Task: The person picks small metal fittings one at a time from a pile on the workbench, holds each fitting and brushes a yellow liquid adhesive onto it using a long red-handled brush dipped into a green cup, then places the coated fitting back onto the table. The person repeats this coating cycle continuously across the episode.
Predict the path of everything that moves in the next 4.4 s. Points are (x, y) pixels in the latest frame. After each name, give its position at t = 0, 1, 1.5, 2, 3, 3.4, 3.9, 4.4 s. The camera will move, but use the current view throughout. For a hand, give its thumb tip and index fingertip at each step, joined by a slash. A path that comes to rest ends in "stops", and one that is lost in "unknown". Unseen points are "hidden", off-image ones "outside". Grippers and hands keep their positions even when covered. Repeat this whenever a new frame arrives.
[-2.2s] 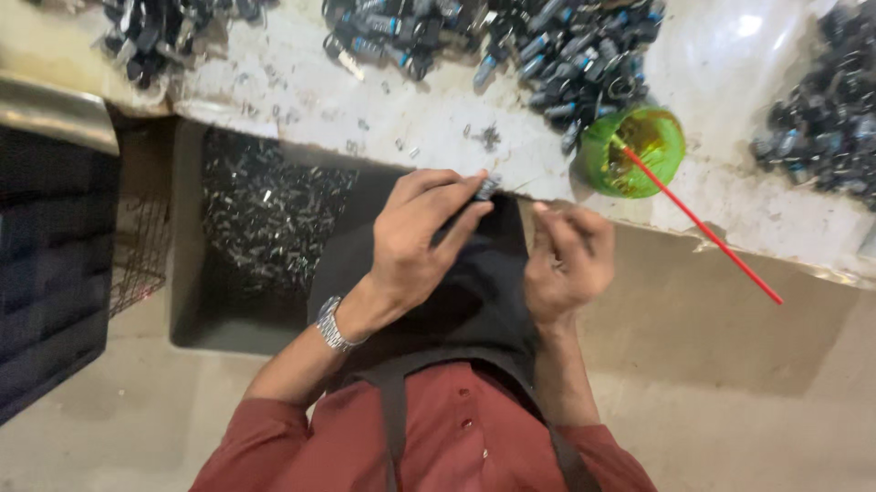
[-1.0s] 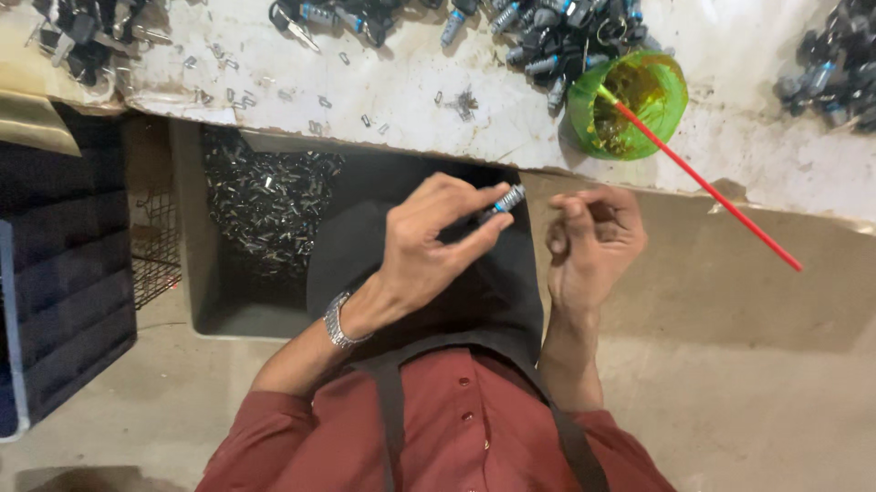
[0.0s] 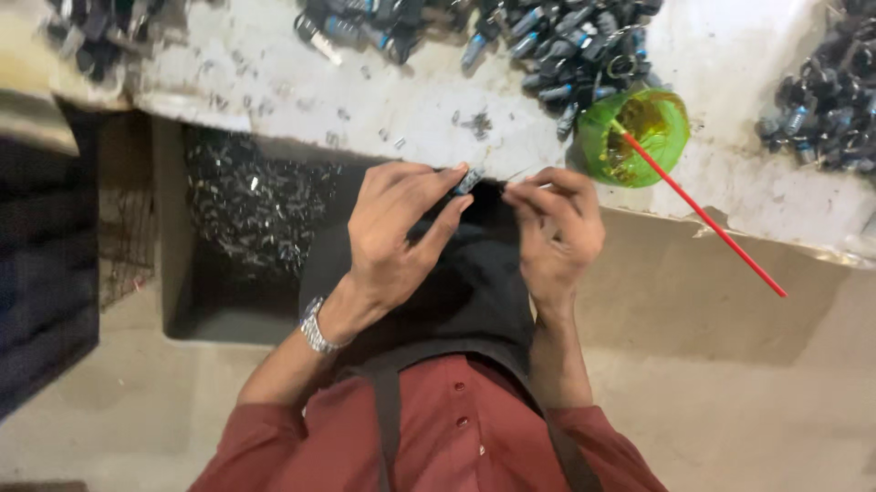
long red-handled brush: (699, 209) (699, 209) (699, 209) (699, 209) (699, 209) (699, 209) (745, 240) (769, 245)
grey and blue lock cylinder with key: (465, 184) (469, 206) (485, 238) (489, 125) (495, 203) (514, 231) (473, 205) (496, 202)
left hand: (461, 200)/(455, 168) (473, 215)/(472, 185) (478, 241)/(479, 215) (488, 154)/(483, 114) (484, 234)/(494, 209) (496, 241)/(517, 213) (468, 217)/(470, 189) (491, 219)/(488, 191)
right hand: (506, 188)/(515, 181) (514, 202)/(516, 196) (502, 216)/(507, 209) (525, 190)/(533, 185) (513, 208)/(522, 203) (564, 207)/(568, 207) (783, 275)/(727, 250) (826, 277)/(764, 254)

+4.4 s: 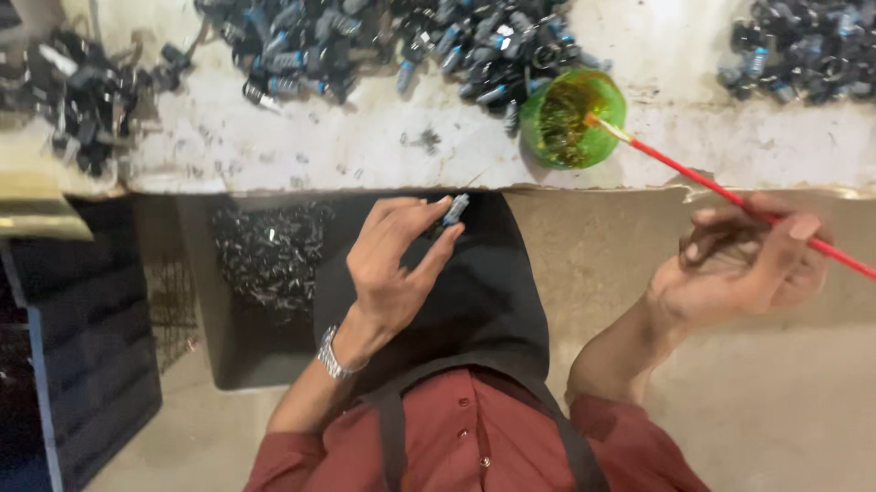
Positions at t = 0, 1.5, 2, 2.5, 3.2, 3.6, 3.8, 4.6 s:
long red-handled brush: (732, 197) (654, 164) (654, 164) (654, 164) (654, 164) (654, 164) (654, 164) (675, 188)
grey and blue lock cylinder with key: hidden hidden hidden hidden (350, 174) (446, 197) (464, 217) (470, 222)
left hand: (456, 228)/(442, 202) (346, 266)/(350, 247) (230, 280)/(198, 265) (368, 184)/(350, 162) (342, 171)/(349, 157) (441, 217)/(432, 185) (463, 234)/(448, 208) (466, 236)/(457, 211)
right hand: (811, 217)/(745, 207) (600, 200)/(592, 194) (507, 213)/(502, 213) (447, 181)/(465, 125) (477, 165)/(472, 152) (487, 195)/(488, 184) (484, 211)/(491, 202) (710, 191)/(675, 188)

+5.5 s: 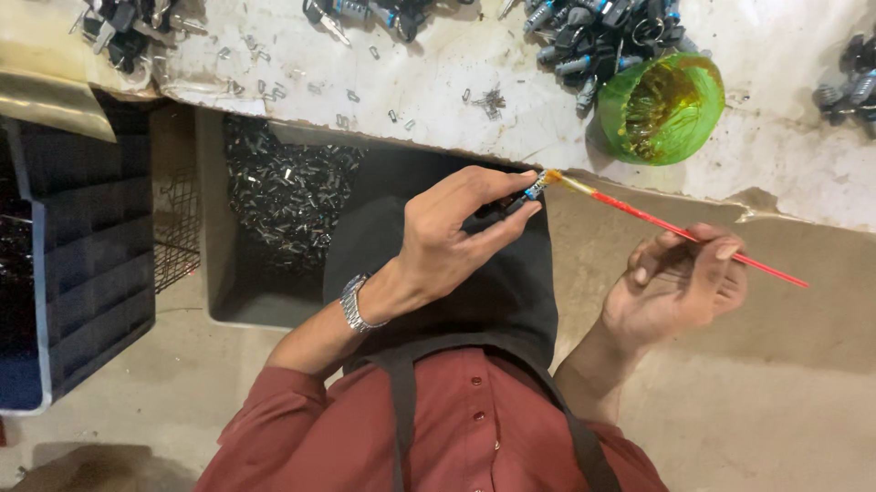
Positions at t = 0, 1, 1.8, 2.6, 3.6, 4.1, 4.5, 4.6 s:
long red-handled brush: (677, 230) (755, 191) (755, 191) (755, 191) (695, 232) (713, 171) (759, 189) (759, 189)
grey and blue lock cylinder with key: hidden (342, 96) (508, 197) (519, 217) (536, 189) (373, 187) hidden hidden
left hand: (527, 207)/(524, 173) (357, 101)/(337, 78) (483, 188)/(510, 195) (497, 208)/(519, 211) (508, 185)/(533, 191) (364, 187)/(368, 181) (381, 43)/outside (386, 30)/outside
right hand: (753, 252)/(712, 240) (496, 141)/(527, 84) (528, 196)/(538, 193) (589, 198)/(600, 192) (745, 253)/(707, 240) (747, 201)/(727, 193) (509, 140)/(525, 100) (497, 106)/(516, 52)

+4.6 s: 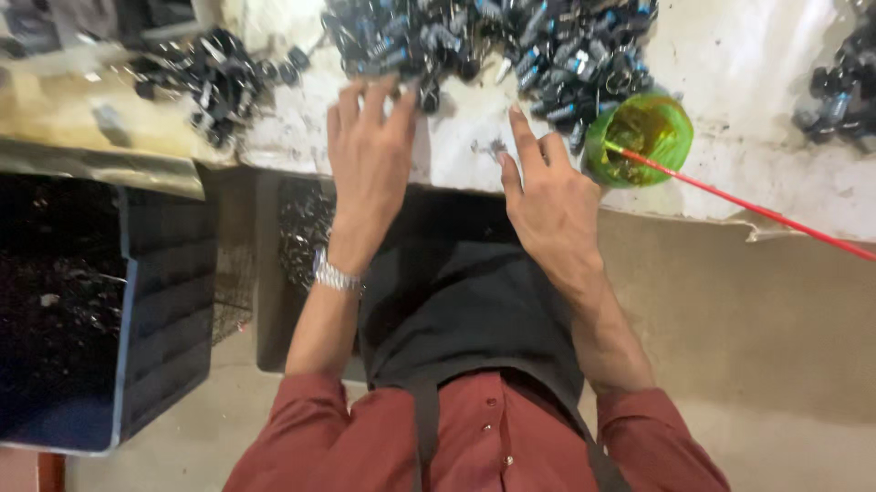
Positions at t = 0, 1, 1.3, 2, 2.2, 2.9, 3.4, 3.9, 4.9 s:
long red-handled brush: (742, 202) (742, 202) (742, 202) (742, 202) (742, 202) (742, 202) (742, 202) (742, 202) (640, 246)
grey and blue lock cylinder with key: hidden (525, 238) (531, 238) (443, 203) (470, 208) (504, 225) (520, 226) (525, 239) (522, 211)
left hand: (410, 107)/(408, 81) (526, 248)/(513, 226) (525, 248)/(519, 229) (449, 214)/(434, 187) (474, 221)/(457, 192) (507, 239)/(493, 214) (513, 244)/(505, 222) (522, 254)/(514, 229) (525, 228)/(512, 199)
right hand: (502, 156)/(513, 113) (542, 236)/(551, 232) (545, 243)/(556, 243) (527, 210)/(531, 187) (506, 196)/(511, 161) (529, 222)/(536, 213) (535, 230)/(542, 225) (590, 219)/(592, 231) (698, 265)/(675, 252)

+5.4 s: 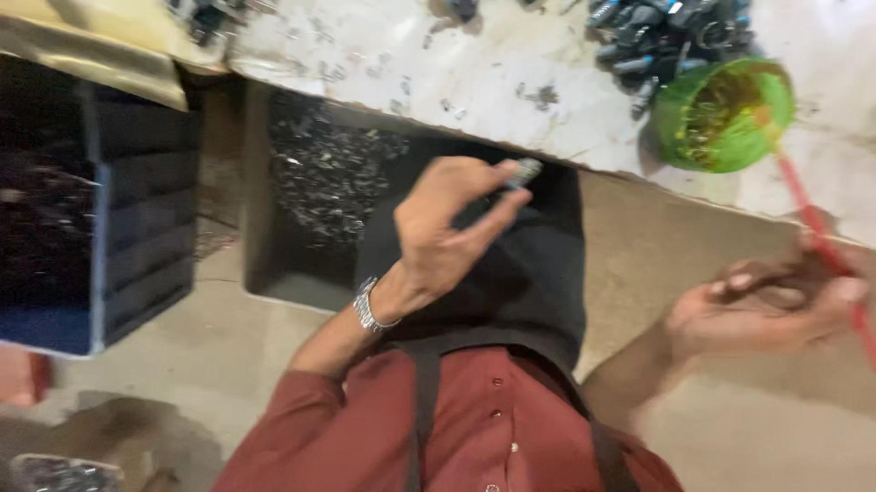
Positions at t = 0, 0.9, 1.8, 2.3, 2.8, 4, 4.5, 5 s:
long red-handled brush: (814, 227) (804, 207) (804, 207) (804, 207) (804, 207) (760, 232) (742, 228) (763, 184)
grey and blue lock cylinder with key: hidden (391, 118) (525, 173) (533, 86) (563, 194) (560, 174) (556, 170) (501, 163)
left hand: (518, 191)/(507, 161) (407, 112)/(381, 98) (542, 189)/(549, 170) (543, 104)/(529, 68) (559, 212)/(558, 175) (556, 192)/(554, 157) (552, 186)/(549, 150) (500, 183)/(490, 149)
right hand: (855, 279)/(812, 242) (542, 172)/(559, 135) (552, 188)/(555, 185) (595, 176)/(598, 167) (582, 190)/(590, 188) (834, 267)/(776, 251) (803, 261)/(761, 242) (820, 261)/(796, 230)

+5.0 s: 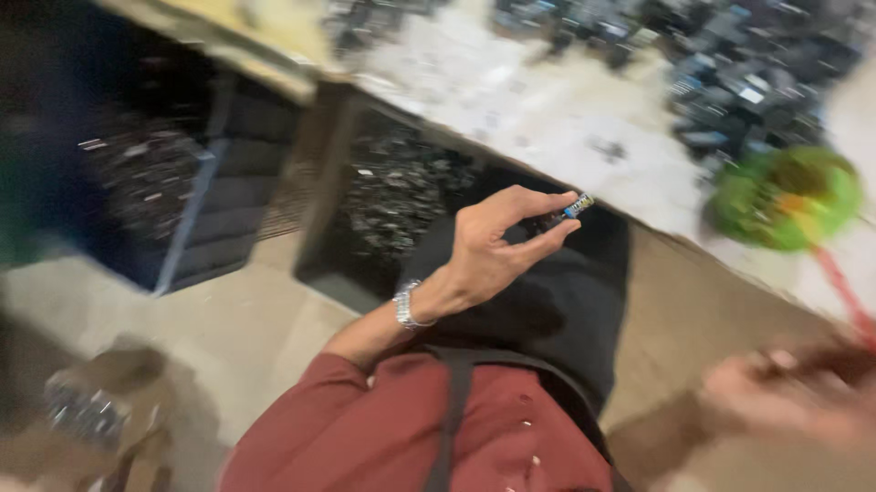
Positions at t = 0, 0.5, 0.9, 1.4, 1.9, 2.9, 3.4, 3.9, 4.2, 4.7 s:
grey and blue lock cylinder with key: hidden hidden hidden (538, 37) (553, 88) (581, 181) (586, 185) (586, 169) (596, 184) (593, 211)
left hand: (567, 226)/(566, 192) (567, 59)/outside (546, 71)/(545, 16) (559, 50)/(544, 16) (513, 139)/(523, 114) (576, 197)/(581, 161) (581, 202)/(588, 169) (579, 194)/(585, 156) (584, 206)/(589, 170) (589, 231)/(589, 197)
right hand: outside/(868, 339) (626, 177)/(678, 147) (605, 156)/(646, 118) (636, 178)/(644, 184) (550, 224)/(552, 203) (653, 195)/(659, 186) (607, 226)/(658, 176) (647, 177)/(650, 168) (629, 168)/(636, 169) (650, 201)/(665, 211)

